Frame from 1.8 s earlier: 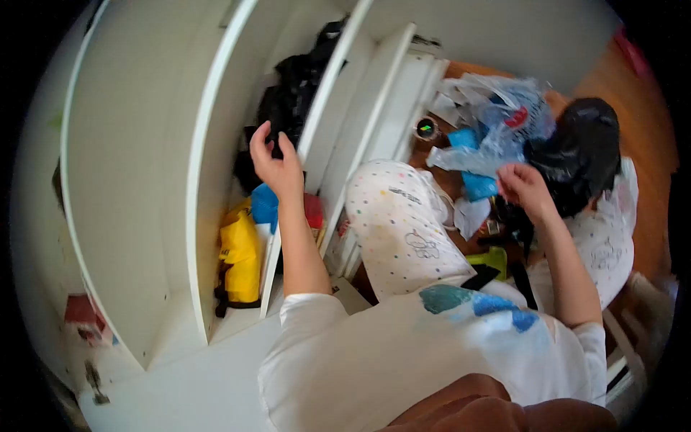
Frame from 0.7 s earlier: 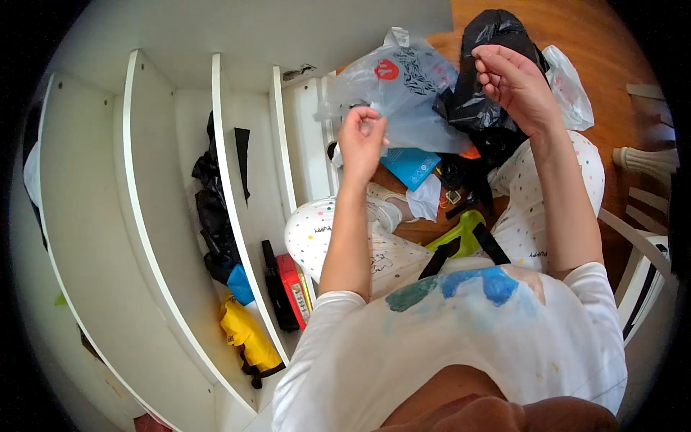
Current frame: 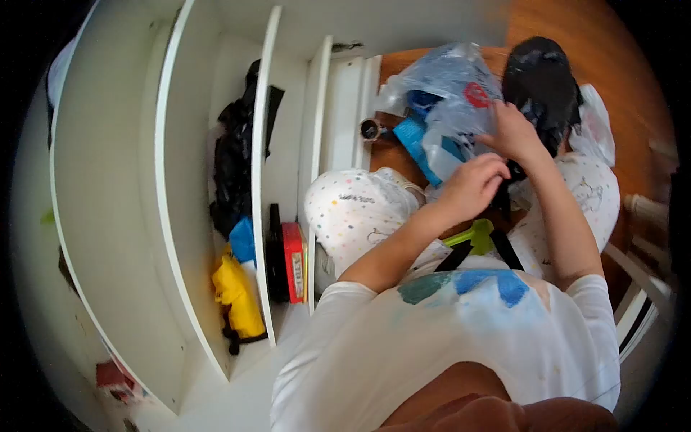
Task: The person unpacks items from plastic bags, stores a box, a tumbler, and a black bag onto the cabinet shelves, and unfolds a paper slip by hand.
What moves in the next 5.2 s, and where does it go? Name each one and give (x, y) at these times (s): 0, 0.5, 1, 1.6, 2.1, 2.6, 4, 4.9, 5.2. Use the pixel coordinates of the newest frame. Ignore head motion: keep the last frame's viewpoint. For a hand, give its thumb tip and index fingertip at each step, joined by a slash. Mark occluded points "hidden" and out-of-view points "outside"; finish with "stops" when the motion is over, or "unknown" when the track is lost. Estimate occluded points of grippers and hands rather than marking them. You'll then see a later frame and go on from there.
translucent plastic bag with blue item: (448, 103) (449, 102) (492, 132) (482, 127) (472, 116) (492, 112) (514, 125) (507, 110) (463, 115)
left hand: (498, 179)/(504, 175) (475, 152)/(468, 128) (475, 169)/(474, 157) (434, 123)/(437, 115) (461, 137)/(464, 125) (479, 152)/(480, 146) (428, 111)/(433, 99) (420, 123)/(418, 106) (383, 180)/(347, 140)
right hand: (485, 133)/(496, 114) (503, 78)/(489, 71) (549, 87)/(526, 71) (538, 70)/(519, 66) (450, 172)/(445, 137) (526, 75)/(517, 74) (604, 92)/(593, 72) (600, 76)/(591, 59) (588, 54)/(567, 35)

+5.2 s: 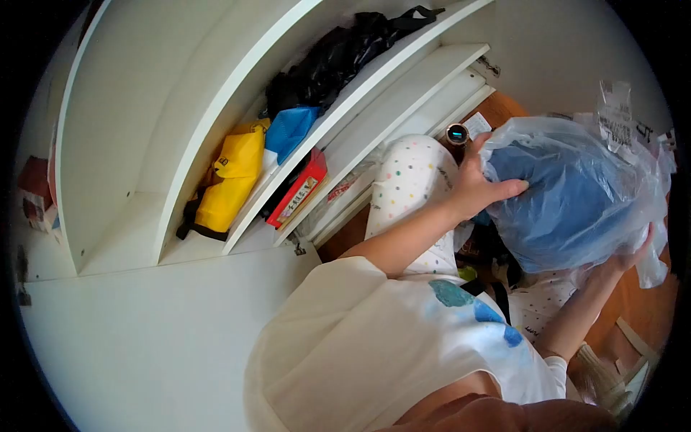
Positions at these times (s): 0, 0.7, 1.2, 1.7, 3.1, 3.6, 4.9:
translucent plastic bag with blue item: (570, 194) (437, 95) (433, 118) (390, 117) (401, 95) (409, 101) (390, 88)
left hand: (522, 189)/(501, 136) (397, 173)/(385, 154) (374, 157)/(363, 140) (340, 145)/(322, 137) (405, 132)/(405, 101) (398, 92)/(387, 73) (396, 107)/(389, 85)
right hand: (645, 229)/(642, 210) (503, 116)/(489, 108) (481, 145)/(476, 139) (385, 110)/(386, 112) (410, 117)/(412, 99) (421, 135)/(414, 123) (539, 234)/(544, 224)

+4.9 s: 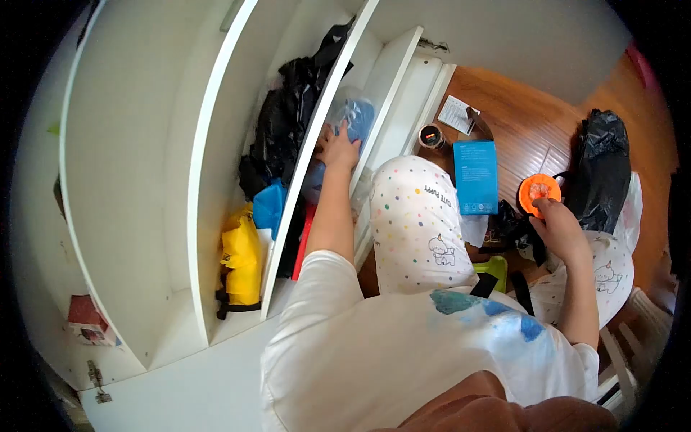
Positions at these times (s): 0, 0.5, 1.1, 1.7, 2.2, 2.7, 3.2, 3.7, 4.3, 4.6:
translucent plastic bag with blue item: (345, 124) (336, 144) stops
blue cardboard light bulb box: (476, 177) (476, 177) (476, 177) (482, 177) (483, 183) (500, 207) (508, 222) (521, 208) (524, 197) (521, 194)
left hand: (358, 141)/(342, 122) (484, 142)/(476, 121) (483, 156)/(481, 138) (487, 152)/(480, 133) (485, 167)/(475, 146) (498, 214)/(493, 170) (499, 232)/(503, 208) (515, 207)/(509, 197) (524, 192)/(516, 186) (522, 181)/(513, 177)
right hand: (536, 219)/(540, 206) (563, 197)/(566, 186) (516, 228)/(518, 218) (521, 226)/(525, 217) (521, 225)/(525, 217) (525, 220)/(530, 211) (532, 212)/(537, 207) (534, 188)/(549, 160) (529, 195)/(547, 151) (535, 183)/(545, 150)

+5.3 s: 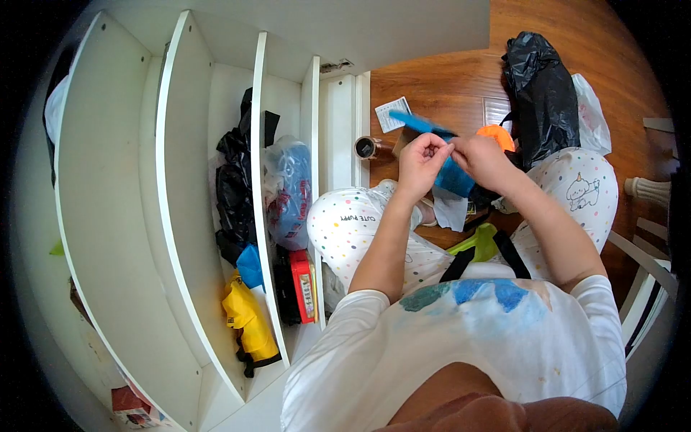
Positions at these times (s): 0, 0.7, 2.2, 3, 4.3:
blue cardboard light bulb box: (448, 167) (419, 136) (459, 174) (468, 173) (436, 148)
left hand: (450, 148)/(446, 149) (410, 127)/(388, 124) (455, 159)/(432, 147) (446, 163)/(440, 168) (418, 126)/(404, 118)
right hand: (454, 153)/(455, 150) (469, 162)/(467, 152) (472, 175)/(477, 166) (475, 147)/(485, 128) (470, 188)/(471, 176)

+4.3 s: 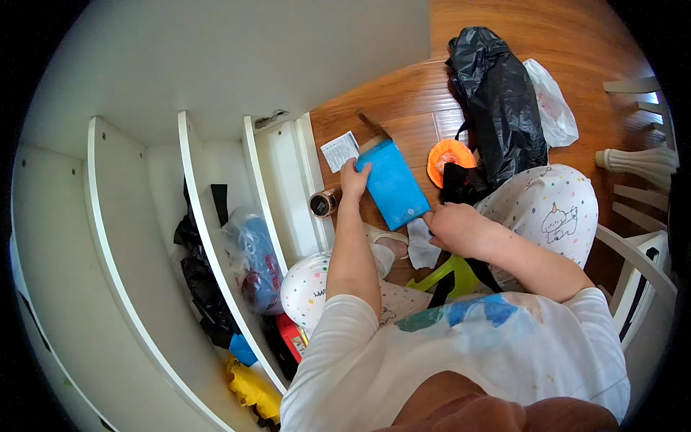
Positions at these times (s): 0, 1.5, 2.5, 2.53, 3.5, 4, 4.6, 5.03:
blue cardboard light bulb box: (393, 184) (384, 212) (212, 220) (211, 217) (220, 198) (222, 194) (213, 198) (223, 196)
left hand: (369, 166)/(353, 159) (374, 232)/(362, 229) (234, 182)/(222, 178) (232, 181)/(221, 176) (222, 197)/(213, 189) (251, 213)/(242, 214) (240, 188)/(233, 199) (242, 217)/(238, 220)
right hand: (436, 239)/(436, 224) (419, 193)/(421, 145) (267, 150)/(264, 147) (266, 148)/(263, 144) (225, 148)/(236, 123) (249, 158)/(239, 133) (265, 189)/(257, 172) (242, 198)/(234, 174)

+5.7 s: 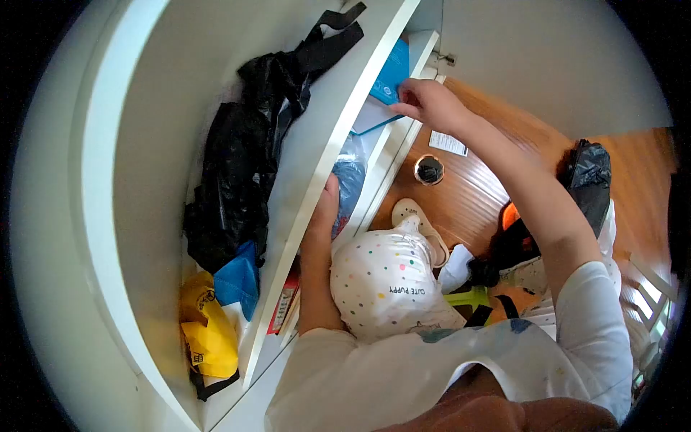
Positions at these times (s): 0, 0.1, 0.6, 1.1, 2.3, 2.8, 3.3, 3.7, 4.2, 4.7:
translucent plastic bag with blue item: (350, 181) (350, 184) (348, 162) (305, 186) (312, 228) stops
blue cardboard light bulb box: (385, 82) (381, 84) (358, 216) stops
copper tumbler with black lid: (429, 171) (429, 171) (429, 171) (429, 171) hidden (389, 210) (338, 295) (296, 264) (302, 265) (302, 273)
left hand: (329, 166)/(323, 167) (329, 166)/(322, 168) (333, 131)/(321, 128) (325, 138)/(314, 143) (423, 188)/(416, 169) (401, 210)/(382, 198) (340, 309)/(306, 302) (272, 294)/(265, 289) (278, 293)/(283, 282) (280, 300)/(281, 290)
right hand: (394, 112)/(407, 102) (377, 122)/(388, 112) (399, 162)/(398, 153) (550, 283)/(555, 276) (528, 263)/(529, 253) (526, 264)/(527, 253) (524, 264)/(526, 254) (527, 262)/(529, 252) stops

